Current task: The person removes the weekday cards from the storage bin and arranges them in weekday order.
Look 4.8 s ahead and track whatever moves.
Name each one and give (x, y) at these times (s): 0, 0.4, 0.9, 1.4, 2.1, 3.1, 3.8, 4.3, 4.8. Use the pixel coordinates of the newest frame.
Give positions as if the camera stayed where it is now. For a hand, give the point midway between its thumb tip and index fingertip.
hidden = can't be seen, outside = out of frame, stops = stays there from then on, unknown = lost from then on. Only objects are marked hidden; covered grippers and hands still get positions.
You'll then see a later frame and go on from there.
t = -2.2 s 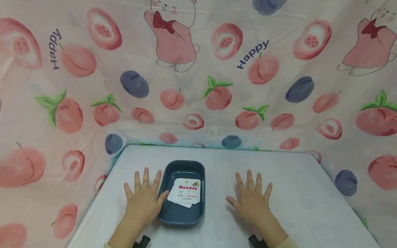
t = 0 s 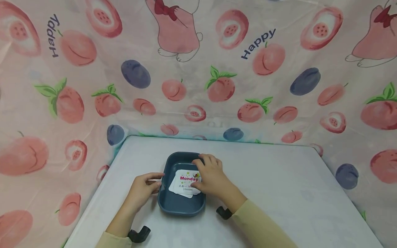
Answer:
right hand: (193, 173) (188, 175) (184, 177) (183, 178) (184, 180) (183, 178) (182, 175) (187, 172) (189, 170)

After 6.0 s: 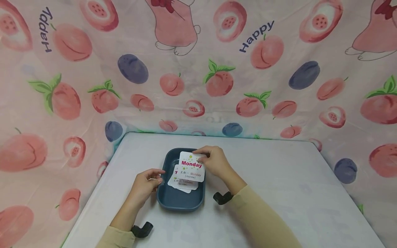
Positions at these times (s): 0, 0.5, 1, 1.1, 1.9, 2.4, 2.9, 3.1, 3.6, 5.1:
Monday card: (192, 167) (203, 161) (216, 160) (218, 161) (220, 167) stops
right hand: (197, 156) (209, 150) (222, 150) (223, 150) (225, 156) (224, 157) (223, 157) (223, 158) (223, 158) (219, 149)

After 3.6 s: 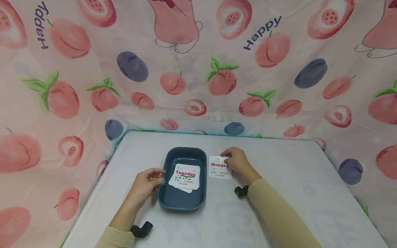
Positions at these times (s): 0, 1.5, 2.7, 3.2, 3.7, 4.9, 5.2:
right hand: (224, 158) (221, 149) (196, 159) (188, 166) (183, 169) (183, 175) (183, 175)

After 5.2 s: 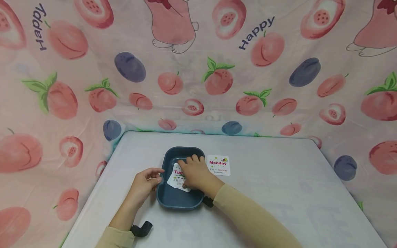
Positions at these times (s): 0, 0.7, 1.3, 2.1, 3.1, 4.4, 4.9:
Tuesday card: (184, 176) (183, 175) (184, 177) (186, 178) (200, 162) (239, 163) (243, 165)
right hand: (181, 174) (183, 173) (185, 171) (189, 165) (206, 149) (243, 151) (247, 154)

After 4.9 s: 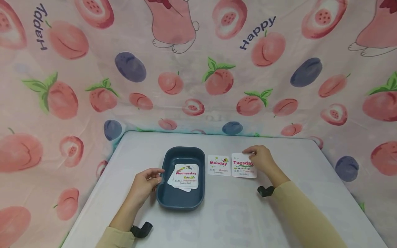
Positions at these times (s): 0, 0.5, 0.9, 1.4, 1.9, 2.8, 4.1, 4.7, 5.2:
right hand: (247, 155) (247, 157) (246, 158) (246, 157) (244, 154) (226, 146) (188, 154) (176, 159) (176, 165)

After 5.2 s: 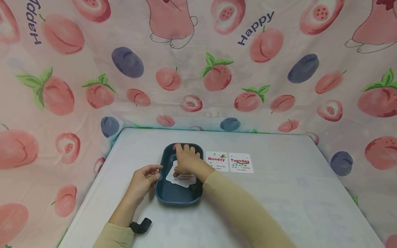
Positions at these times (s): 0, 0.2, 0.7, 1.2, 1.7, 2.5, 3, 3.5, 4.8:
Wednesday card: (184, 172) (184, 172) (184, 172) (184, 170) (183, 170) (181, 169) (180, 169) (180, 168) (184, 163)
right hand: (175, 161) (176, 163) (178, 165) (178, 165) (177, 165) (176, 160) (177, 160) (178, 159) (186, 151)

